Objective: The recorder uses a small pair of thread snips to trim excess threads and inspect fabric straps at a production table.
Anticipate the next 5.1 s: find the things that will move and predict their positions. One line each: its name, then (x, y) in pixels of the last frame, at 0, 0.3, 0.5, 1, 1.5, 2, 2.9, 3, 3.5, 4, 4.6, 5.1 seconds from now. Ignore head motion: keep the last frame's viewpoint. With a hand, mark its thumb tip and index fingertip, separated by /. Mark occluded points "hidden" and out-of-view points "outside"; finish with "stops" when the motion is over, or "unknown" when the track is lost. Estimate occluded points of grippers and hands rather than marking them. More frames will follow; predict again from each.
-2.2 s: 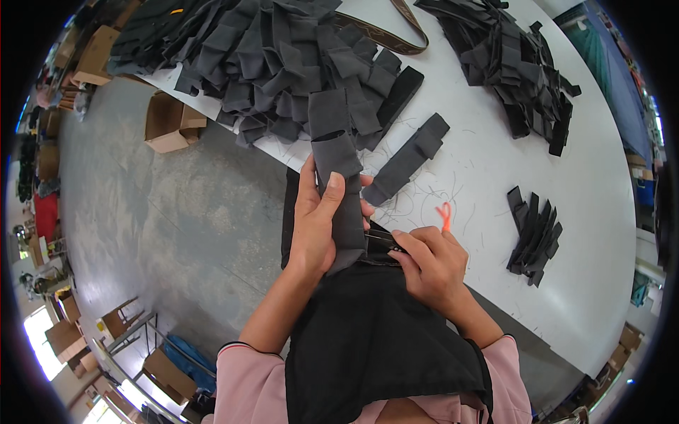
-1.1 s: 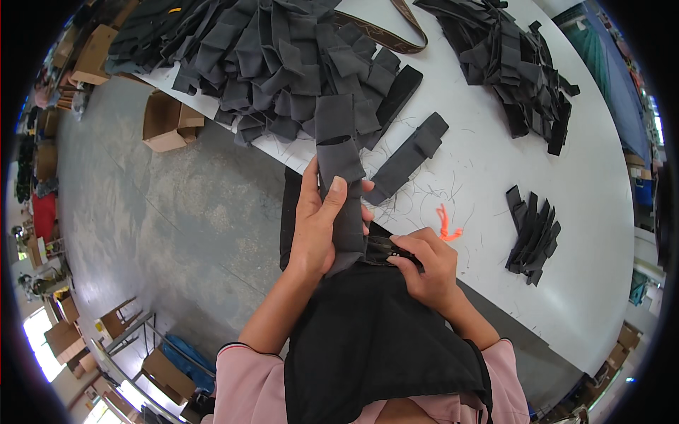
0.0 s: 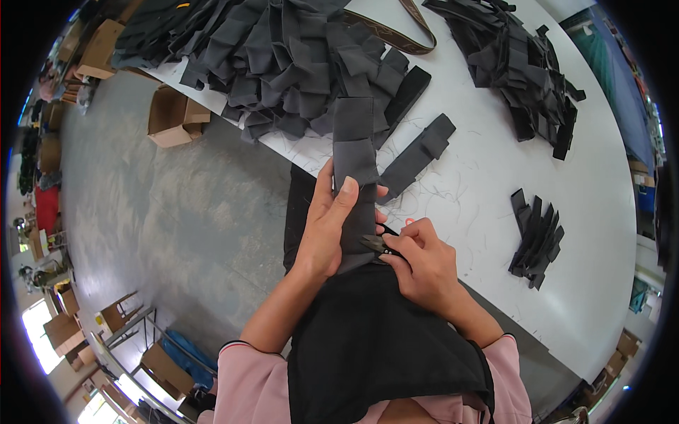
thread snips with orange cord: (382, 247) (376, 248) (383, 248) (376, 290) (402, 267) (403, 228) (392, 167) (397, 174) (404, 238) (408, 238) (409, 237) (397, 242)
gray fabric strap with loops: (356, 180) (356, 180) (356, 181) (354, 193) (362, 184) (369, 181) (380, 222) (376, 220) (362, 226) (366, 226) (369, 236) (373, 244)
left hand: (351, 174)/(346, 156) (347, 176)/(347, 157) (347, 177)/(346, 156) (346, 191)/(358, 159) (357, 182)/(364, 154) (363, 232)/(347, 153) (398, 251)/(376, 217) (388, 247)/(371, 217) (379, 252)/(366, 205) (381, 257)/(371, 207) (379, 275)/(376, 222) (380, 283)/(384, 232)
right hand: (387, 256)/(390, 240) (381, 254)/(382, 241) (385, 255)/(390, 241) (379, 276)/(366, 266) (383, 269)/(381, 257) (399, 219)/(383, 195) (381, 175)/(383, 182) (379, 185)/(376, 189) (401, 246)/(407, 225) (406, 243)/(412, 229) (408, 247)/(413, 229) (403, 253)/(402, 233)

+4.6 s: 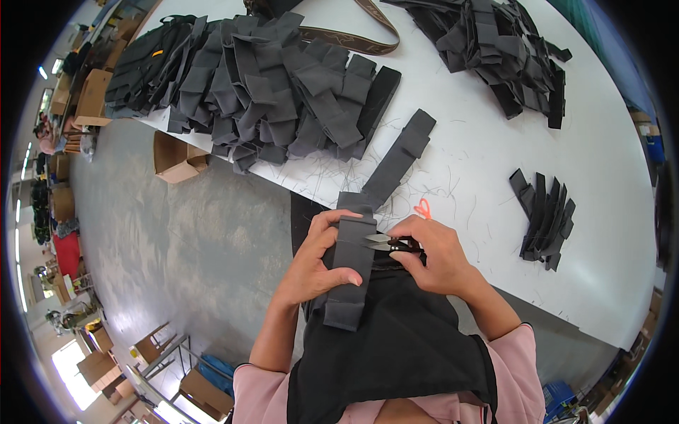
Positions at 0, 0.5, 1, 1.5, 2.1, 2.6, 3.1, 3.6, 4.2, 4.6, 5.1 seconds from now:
thread snips with orange cord: (395, 244) (383, 250) (396, 250) (407, 287) (371, 272) (406, 278) (393, 236) (391, 242) (382, 236) (374, 237) (373, 243)
gray fabric strap with loops: (353, 249) (358, 255) (358, 257) (338, 230) (330, 228) (334, 227) (358, 234) (345, 230) (354, 229) stops
left hand: (366, 286)/(360, 234) (369, 293)/(370, 242) (368, 291)/(367, 239) (325, 195)/(336, 209) (308, 190)/(328, 186) (312, 188)/(329, 195) (336, 238)/(337, 214) (339, 230)/(332, 244) (348, 232)/(341, 246) (355, 240)/(346, 247) (353, 243)/(347, 245)
right hand: (396, 253)/(396, 235) (393, 259)/(385, 242) (402, 257)/(397, 241) (384, 280)/(384, 267) (356, 279)/(357, 266) (384, 282)/(381, 273) (369, 249)/(375, 247) (388, 248)/(391, 228) (381, 243)/(384, 226) (380, 247)/(377, 223) (380, 251)/(374, 229)

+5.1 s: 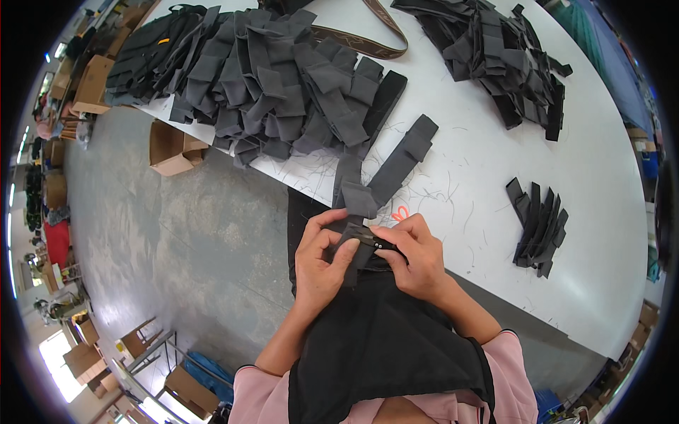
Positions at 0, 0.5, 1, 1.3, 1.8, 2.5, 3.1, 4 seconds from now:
thread snips with orange cord: (376, 243) (376, 245) (398, 253) (383, 239) (411, 209) (448, 242) (389, 254) (391, 256)
gray fabric strap with loops: (355, 230) (358, 231) (360, 233) (366, 236) (357, 247) (350, 241) (347, 245) (346, 239)
left hand: (355, 242)/(348, 244) (360, 243)/(354, 247) (352, 228)/(350, 245) (357, 237)/(357, 252) (348, 234)/(353, 225) (336, 222)/(345, 224) (335, 222)/(340, 226) (339, 225)/(336, 226)
right hand: (382, 251)/(378, 228) (378, 251)/(377, 230) (390, 257)/(388, 226) (369, 238)/(375, 229) (393, 212)/(378, 220) (418, 252)/(421, 254) (386, 263)/(388, 245) (389, 263)/(389, 249)

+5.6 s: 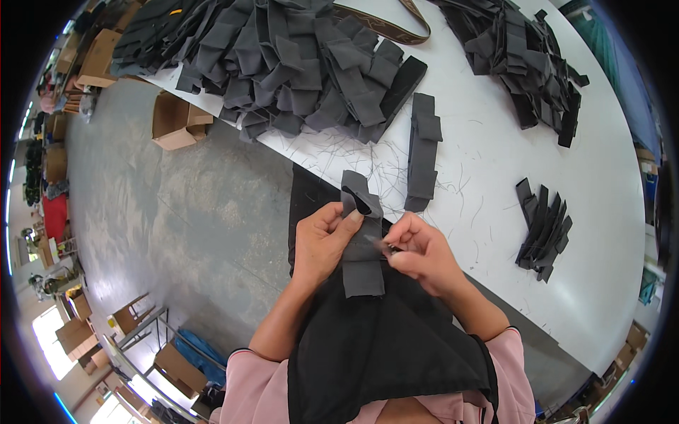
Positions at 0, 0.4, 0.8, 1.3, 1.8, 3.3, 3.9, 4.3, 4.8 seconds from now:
thread snips with orange cord: (387, 249) (390, 252) (387, 251) (412, 241) (436, 211) (484, 202) (331, 176) (357, 161) (395, 181)
gray fabric strap with loops: (363, 233) (364, 229) (364, 230) (358, 227) (350, 164) hidden hidden hidden hidden
left hand: (358, 210)/(360, 211) (357, 207)/(354, 210) (358, 208)/(355, 212) (343, 204)/(351, 202) (324, 170)/(328, 159) (423, 201)/(435, 180) (270, 177)/(256, 159) (342, 185)/(338, 160) (307, 194)/(284, 177)
right hand: (386, 257)/(390, 244) (388, 260)/(397, 245) (383, 261)/(392, 246) (398, 251)/(404, 233) (425, 208)/(431, 192) (477, 184)/(467, 169) (322, 183)/(312, 168) (350, 160)/(344, 149) (382, 172)/(370, 169)

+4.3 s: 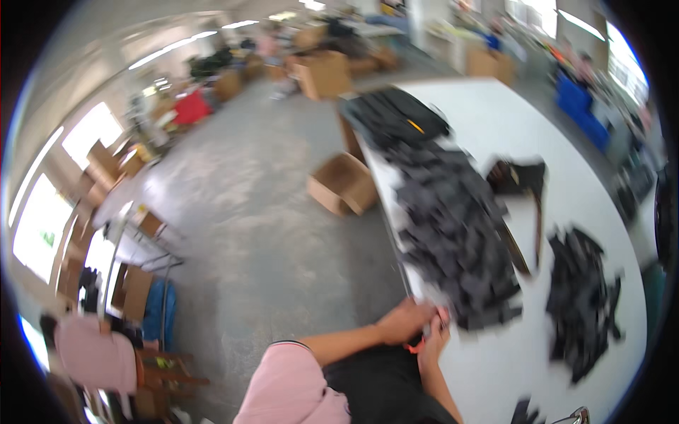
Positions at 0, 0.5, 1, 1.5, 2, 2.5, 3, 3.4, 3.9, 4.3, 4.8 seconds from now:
thread snips with orange cord: (439, 321) (451, 346) outside outside (504, 406) (487, 372) (482, 360) (482, 351) (479, 350) (495, 368) (490, 360)
black and gray fabric strap: hidden hidden outside outside (544, 416) (481, 351) (478, 348) (467, 343) (468, 348) (477, 367) (470, 365)
left hand: (418, 329)/(429, 313) (392, 318)/(389, 297) (363, 313)/(368, 305) (453, 386)/(472, 380) (489, 388)/(507, 375) (482, 360)/(489, 349) (474, 350)/(484, 329) (458, 345)/(468, 333) (469, 336)/(465, 341) (478, 365)/(484, 355) (488, 350)/(483, 344)
right hand: (437, 318)/(438, 309) (449, 336)/(443, 330) outside (506, 414)/(519, 423) outside (473, 364)/(482, 360) (475, 356)/(494, 349) (474, 360)/(488, 346) (470, 358)/(480, 344) (486, 372)/(498, 361) (477, 371)/(486, 358)

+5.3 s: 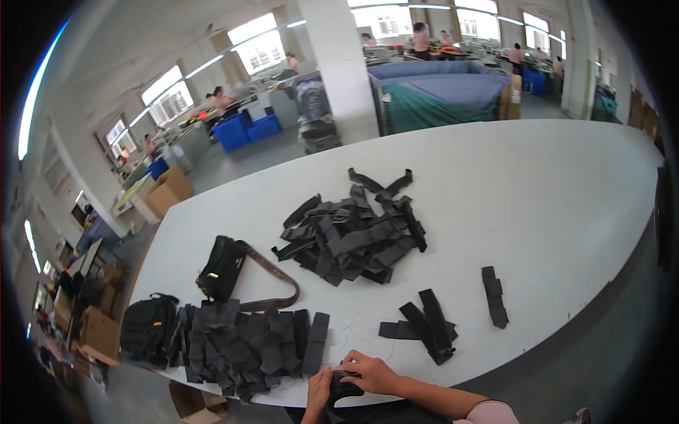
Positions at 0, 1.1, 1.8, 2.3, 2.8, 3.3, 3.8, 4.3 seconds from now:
thread snips with orange cord: (342, 372) (356, 373) (336, 381) (332, 385) (336, 388) (338, 383) hidden hidden
black and gray fabric strap: (343, 387) (344, 386) (329, 393) (326, 398) (330, 405) stops
left hand: (326, 366)/(338, 373) (330, 370)/(336, 380) (311, 373)/(324, 385) (310, 376)/(326, 386) (318, 381)/(332, 393) (322, 386)/(333, 399) (325, 387)/(337, 399) (328, 389)/(338, 399)
right hand: (343, 380)/(337, 371) (346, 375)/(347, 371) (343, 385)/(331, 374) (341, 387)/(328, 378) (346, 391)/(331, 391) (343, 395)/(332, 389) (355, 397)/(340, 396) (349, 399)/(336, 393)

